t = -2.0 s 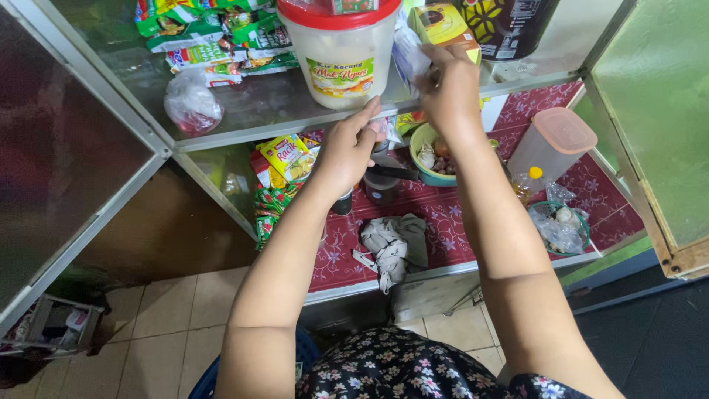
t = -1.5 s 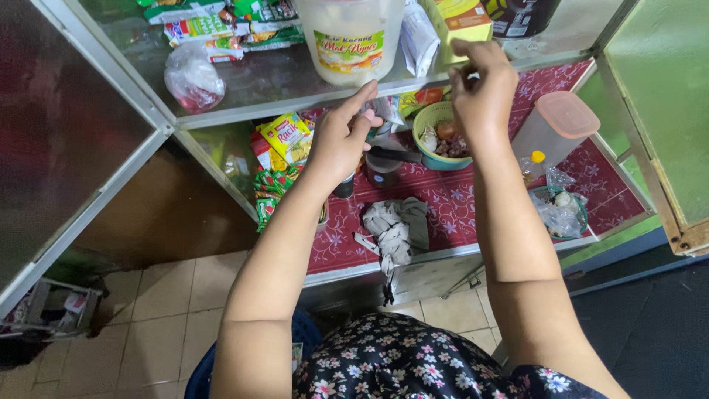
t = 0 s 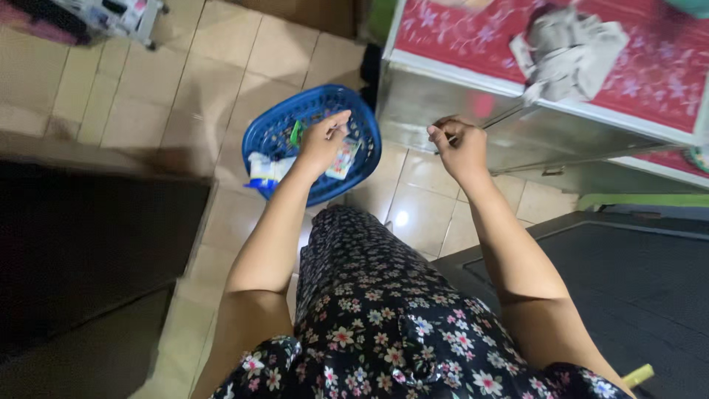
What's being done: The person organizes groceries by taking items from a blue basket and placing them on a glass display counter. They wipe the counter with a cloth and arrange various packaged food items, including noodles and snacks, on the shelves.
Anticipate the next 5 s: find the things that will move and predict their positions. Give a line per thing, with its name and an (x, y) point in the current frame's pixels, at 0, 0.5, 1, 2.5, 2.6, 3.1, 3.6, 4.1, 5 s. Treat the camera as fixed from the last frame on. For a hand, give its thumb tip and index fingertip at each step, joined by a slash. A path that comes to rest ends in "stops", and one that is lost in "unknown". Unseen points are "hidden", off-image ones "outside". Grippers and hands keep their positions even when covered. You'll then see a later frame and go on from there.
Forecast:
blue sachet pack: hidden (323, 134) (323, 134) (351, 158) (364, 159) (467, 125) (565, 43) outside outside
strip of green JasJus sachets: (296, 133) (296, 133) (296, 133) (297, 154) (302, 156) (369, 121) (427, 38) (418, 27) (413, 12)
left hand: (345, 125)/(349, 109) (297, 180)/(296, 171) (305, 179)/(300, 174) (294, 166)/(288, 148) (298, 166)/(295, 146) (356, 138)/(367, 126) (416, 60)/(430, 53) (410, 52)/(412, 15) (407, 53)/outside
right hand: (431, 127)/(435, 131) (359, 178)/(360, 175) (335, 175)/(336, 169) (363, 164)/(363, 159) (377, 165)/(377, 159) (478, 138)/(481, 125) (574, 65)/(587, 35) outside outside

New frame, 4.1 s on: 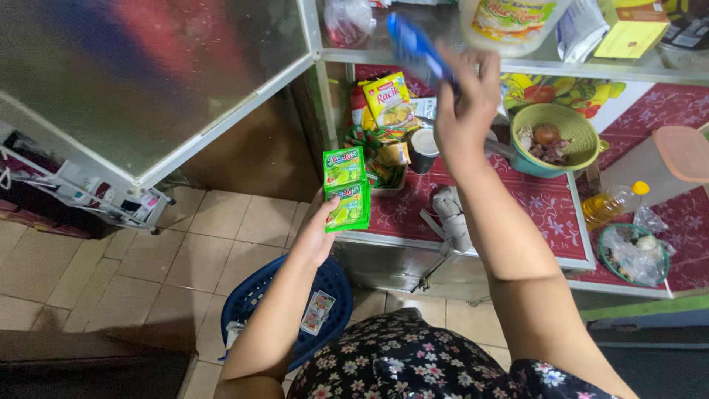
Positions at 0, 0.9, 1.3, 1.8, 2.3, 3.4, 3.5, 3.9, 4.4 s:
blue sachet pack: (419, 50) (385, 42) hidden hidden hidden hidden hidden hidden hidden
strip of green JasJus sachets: (347, 187) (341, 179) (378, 196) (391, 181) (396, 179) (398, 186) (400, 183) (401, 184) (424, 174)
left hand: (336, 199)/(339, 180) (333, 199)/(324, 172) (365, 189)/(365, 184) (379, 156)/(384, 154) (370, 164)/(374, 169) (388, 179)/(385, 167) (385, 177)/(384, 160) (379, 168)/(393, 157) (366, 183)/(371, 202)
right hand: (444, 85)/(440, 53) (380, 156)/(380, 140) (381, 211)/(383, 190) (412, 186)/(415, 167) (421, 162)/(432, 138) (467, 179)/(454, 173) (458, 203)/(436, 199) (416, 192)/(427, 156) (425, 176)/(437, 152)

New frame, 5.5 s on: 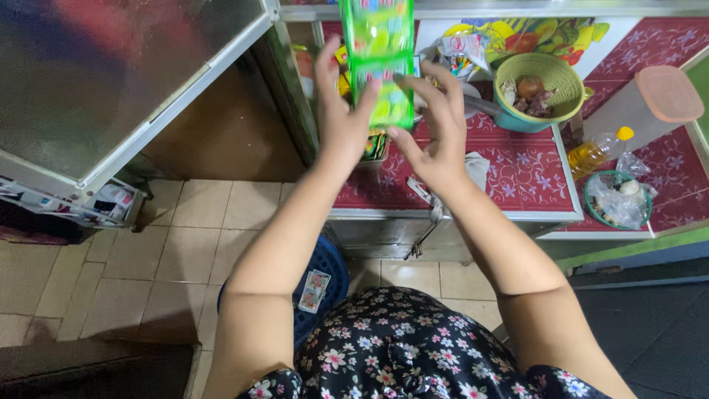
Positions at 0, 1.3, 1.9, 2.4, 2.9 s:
strip of green JasJus sachets: (381, 61) outside outside outside outside
left hand: (379, 82)/(339, 42) outside outside unknown
right hand: (394, 122)/(415, 78) (422, 13)/outside (416, 12)/outside (408, 9)/outside (411, 28)/outside

